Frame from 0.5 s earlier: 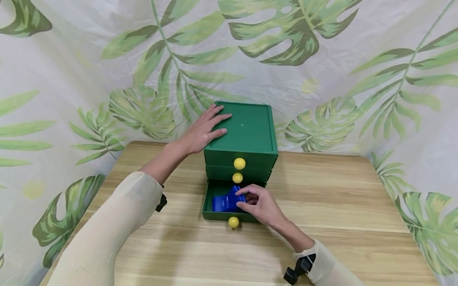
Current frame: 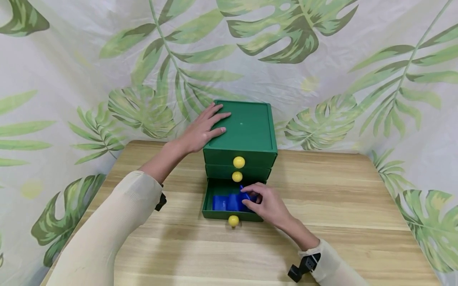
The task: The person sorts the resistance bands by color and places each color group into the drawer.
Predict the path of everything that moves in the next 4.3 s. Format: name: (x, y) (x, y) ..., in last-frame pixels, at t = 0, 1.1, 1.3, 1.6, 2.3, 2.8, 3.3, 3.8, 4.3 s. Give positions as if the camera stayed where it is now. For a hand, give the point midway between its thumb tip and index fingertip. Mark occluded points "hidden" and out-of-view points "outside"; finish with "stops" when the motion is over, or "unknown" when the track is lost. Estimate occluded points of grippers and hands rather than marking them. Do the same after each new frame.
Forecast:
green drawer with yellow knob: (233, 206) (233, 206) (233, 206) (233, 206) (234, 206) (235, 202) (236, 195) (236, 187) (236, 184)
right hand: (233, 197) (233, 218) (230, 221) (228, 222) (224, 224) (226, 217) (227, 205) (227, 195) (227, 189)

